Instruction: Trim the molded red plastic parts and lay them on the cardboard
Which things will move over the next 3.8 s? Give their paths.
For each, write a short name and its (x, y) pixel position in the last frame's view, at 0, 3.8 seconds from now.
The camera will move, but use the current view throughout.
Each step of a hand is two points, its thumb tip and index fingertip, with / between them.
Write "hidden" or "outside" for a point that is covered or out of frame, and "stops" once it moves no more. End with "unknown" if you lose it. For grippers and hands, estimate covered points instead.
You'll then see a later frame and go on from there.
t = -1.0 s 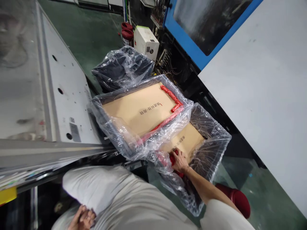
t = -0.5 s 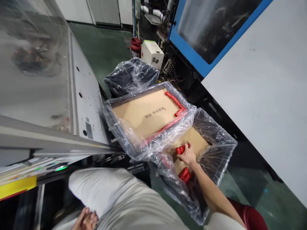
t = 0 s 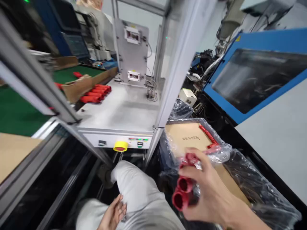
bunch of red plastic tubes: (186, 181) (141, 105)
right hand: (182, 195)/(179, 170) (136, 34)/(137, 38)

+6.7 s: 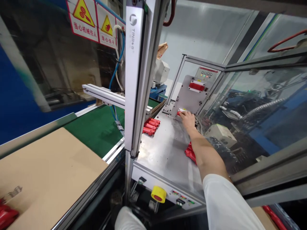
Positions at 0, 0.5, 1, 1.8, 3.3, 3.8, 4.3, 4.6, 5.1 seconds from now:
red molded plastic part: hidden hidden hidden hidden hidden (97, 125) outside outside outside
right hand: (179, 118)/(180, 114) (179, 116)/(181, 113) (174, 104)/(175, 104) (180, 211)/(177, 206) unknown

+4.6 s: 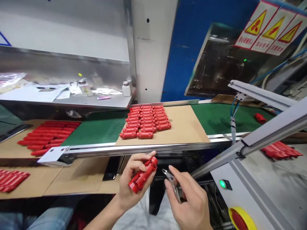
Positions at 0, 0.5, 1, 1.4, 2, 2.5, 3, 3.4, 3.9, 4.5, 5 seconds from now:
red molded plastic part: (143, 176) (144, 184) (154, 186) (154, 188) (153, 193) (152, 195) (152, 195) (152, 195) (153, 193) (152, 190) (155, 195)
small metal cutters: (172, 183) (164, 182) (171, 182) (171, 183) (171, 188) (170, 189) (169, 188) (169, 189) (171, 191) (191, 197) (174, 190)
left hand: (151, 171)/(145, 170) (151, 179)/(146, 180) (159, 181)/(156, 181) (159, 183)/(156, 183) (158, 187)/(155, 189) (157, 188)/(154, 190) (156, 188)/(155, 190) (157, 187)/(155, 190) (159, 188)/(156, 187) (158, 186)/(155, 183) (161, 189)/(160, 188)
right hand: (171, 181)/(170, 167) (166, 180)/(162, 167) (174, 181)/(171, 169) (173, 184)/(172, 171) (173, 188)/(171, 175) (169, 191)/(168, 176) (170, 189)/(169, 175) (170, 188)/(168, 175) (171, 187)/(169, 178) (181, 192)/(180, 182) (177, 189)/(174, 174)

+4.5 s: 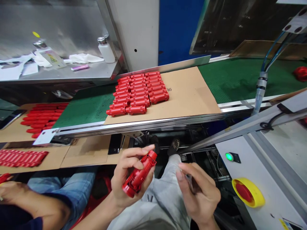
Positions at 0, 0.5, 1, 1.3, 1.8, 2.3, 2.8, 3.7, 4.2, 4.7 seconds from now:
red molded plastic part: (140, 174) (144, 180) (144, 180) (145, 180) (144, 179) (145, 182) (144, 183) (145, 170) (155, 176) (157, 178)
small metal cutters: (189, 180) (169, 172) (169, 171) (170, 171) (192, 164) (170, 173) (171, 174) (187, 177) (175, 177) (175, 179)
left hand: (150, 167)/(143, 167) (154, 170)/(147, 173) (154, 170)/(148, 175) (155, 171)/(148, 175) (154, 172)/(147, 171) (154, 175)/(149, 176) (153, 174)/(148, 177) (151, 167)/(157, 164) (161, 178)/(162, 177) (162, 175)/(160, 178)
right hand: (178, 173)/(176, 164) (173, 169)/(169, 155) (172, 171)/(168, 157) (175, 169)/(169, 157) (179, 162)/(177, 154) (175, 171)/(170, 158) (176, 171)/(170, 159) (168, 178)/(174, 176) (163, 178)/(162, 170) (163, 174)/(160, 175)

